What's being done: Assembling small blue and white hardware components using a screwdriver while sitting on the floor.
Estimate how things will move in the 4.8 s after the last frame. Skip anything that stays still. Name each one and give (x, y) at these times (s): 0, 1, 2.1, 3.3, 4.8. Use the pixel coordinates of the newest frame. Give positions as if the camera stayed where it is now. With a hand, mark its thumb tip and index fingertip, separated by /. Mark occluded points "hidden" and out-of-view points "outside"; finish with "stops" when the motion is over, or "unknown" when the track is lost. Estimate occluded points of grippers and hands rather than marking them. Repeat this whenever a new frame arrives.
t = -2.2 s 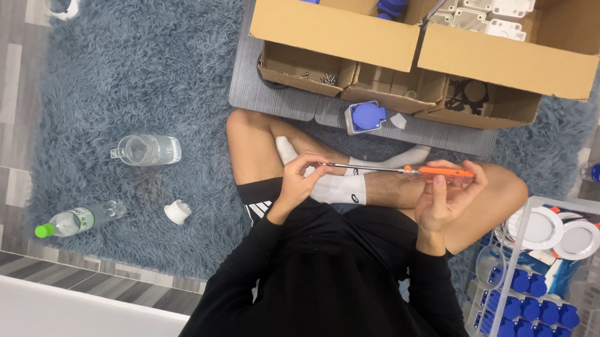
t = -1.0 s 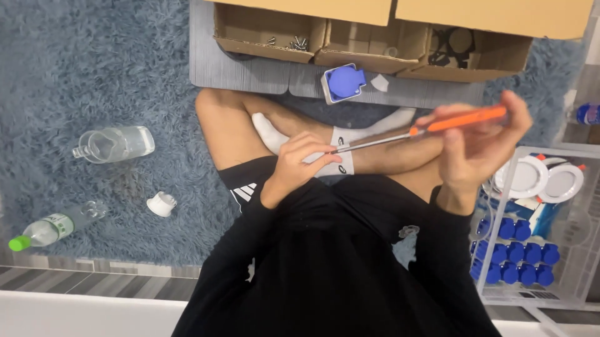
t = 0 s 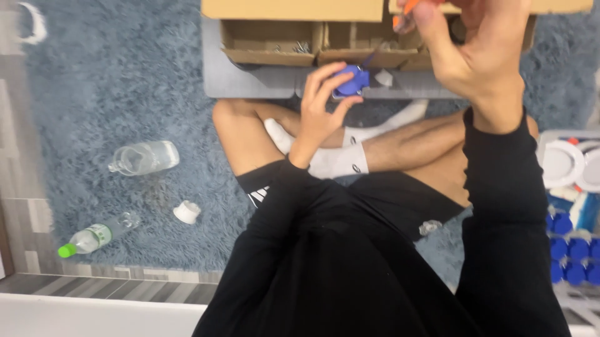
orange-handled screwdriver: (403, 19) (385, 28) (391, 36) (396, 45) (394, 45)
left hand: (362, 99)/(351, 76) (359, 107)/(352, 84) stops
right hand: (413, 9)/outside (382, 23)/outside (408, 46)/outside (391, 52)/outside (410, 54)/outside

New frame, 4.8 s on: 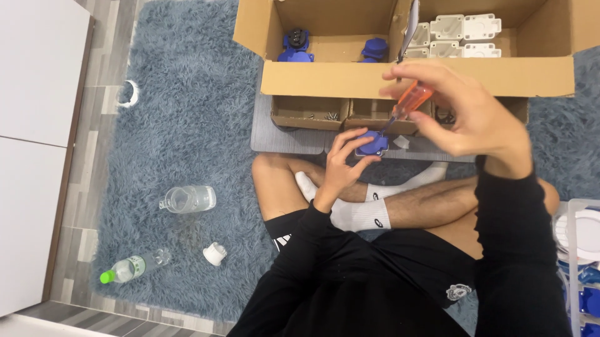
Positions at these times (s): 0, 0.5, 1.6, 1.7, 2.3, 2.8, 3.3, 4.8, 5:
orange-handled screwdriver: (401, 109) (400, 103) (398, 102) (398, 102) (396, 107) (411, 112) (408, 116) (386, 107) (409, 120)
right hand: (415, 115)/(395, 74) (383, 105)/(397, 66) (385, 103)/(403, 63) (382, 97)/(406, 58) (402, 126)/(395, 74) (379, 107)/(423, 65) (408, 118)/(429, 70) (405, 112)/(431, 94) (434, 128)/(469, 115)

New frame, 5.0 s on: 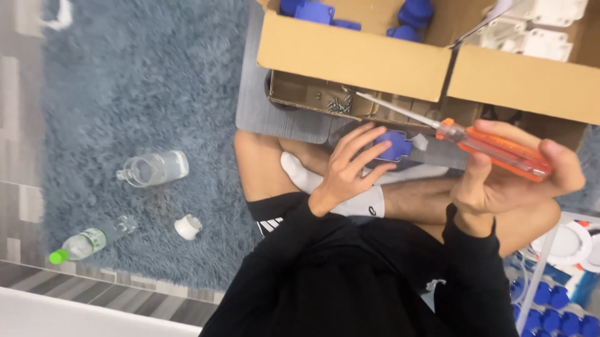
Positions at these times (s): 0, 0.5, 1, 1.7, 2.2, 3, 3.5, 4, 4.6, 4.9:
orange-handled screwdriver: (455, 133) (455, 179) (438, 194) (434, 191) (430, 191) (380, 194) (331, 179) (323, 167) (364, 156) (379, 157)
blue and white socket: (393, 146) (387, 142) (387, 142) (387, 142) (387, 142) (387, 142) (387, 142) (373, 136) (377, 139) (380, 144)
small metal screw: hidden hidden (350, 176) (345, 176) (343, 179) hidden hidden (362, 172) hidden hidden
left hand: (394, 164)/(388, 140) (343, 170)/(339, 144) (347, 180)/(353, 169) (345, 183)/(347, 175) (344, 186)/(345, 178) (373, 211)/(370, 183) (351, 189)/(332, 157) (341, 167)/(287, 161) (387, 181)/(370, 143) (398, 173)/(395, 140)
right hand: (483, 148)/(543, 147) (488, 193)/(531, 187) (464, 203)/(495, 189) (461, 198)/(492, 184) (455, 197)/(488, 184) (387, 194)/(407, 163) (375, 160)/(398, 138) (361, 147)/(385, 125) (361, 148)/(385, 127) (363, 153)/(384, 132)

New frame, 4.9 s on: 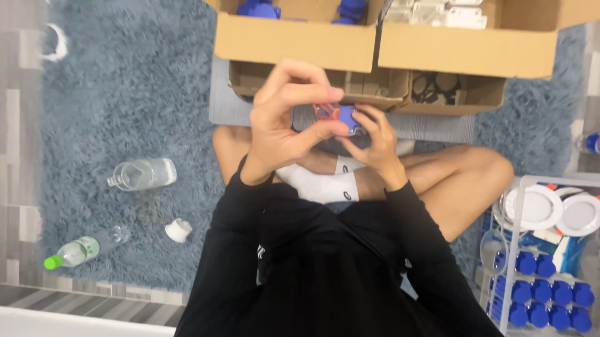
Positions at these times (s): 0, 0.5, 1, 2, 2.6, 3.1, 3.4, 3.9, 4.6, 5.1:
orange-handled screwdriver: (328, 113) (330, 114) (333, 121) (332, 121) (337, 126) (338, 127) (340, 124) (341, 126) (330, 122) (335, 127)
left hand: (348, 129)/(338, 94) (349, 128)/(346, 87) (351, 134)/(352, 93) (349, 129)/(352, 96) (335, 123)/(358, 97) (338, 133)/(359, 98) (343, 124)/(361, 96) (333, 123)/(361, 96) (347, 129)/(348, 95) (351, 135)/(356, 104)

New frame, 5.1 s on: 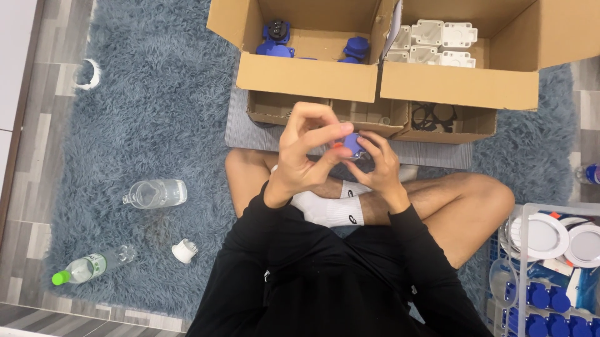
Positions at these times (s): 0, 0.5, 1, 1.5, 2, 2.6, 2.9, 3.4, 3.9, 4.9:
left hand: (351, 151)/(354, 123) (353, 150)/(351, 119) (342, 154)/(354, 122) (337, 147)/(354, 121) (346, 147)/(357, 119) (341, 145)/(359, 122) (350, 148)/(359, 121) (350, 156)/(358, 129) (347, 156)/(354, 128) (344, 154)/(354, 126)

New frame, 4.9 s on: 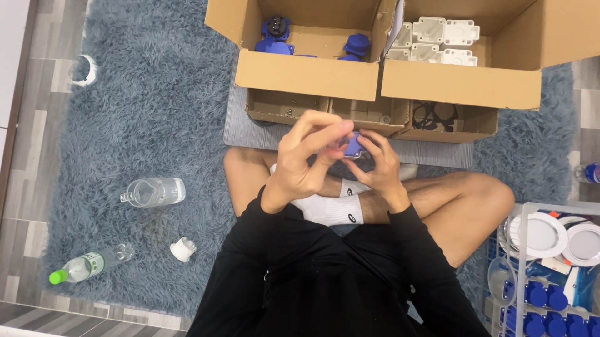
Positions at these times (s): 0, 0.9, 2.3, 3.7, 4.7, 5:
orange-handled screwdriver: (340, 144) (338, 144) (336, 144) (333, 143) (342, 152) (277, 129)
left hand: (345, 152)/(356, 124) (348, 154)/(353, 123) (351, 158)/(349, 123) (330, 144)/(350, 122) (350, 164)/(361, 132) (294, 149)/(256, 117)

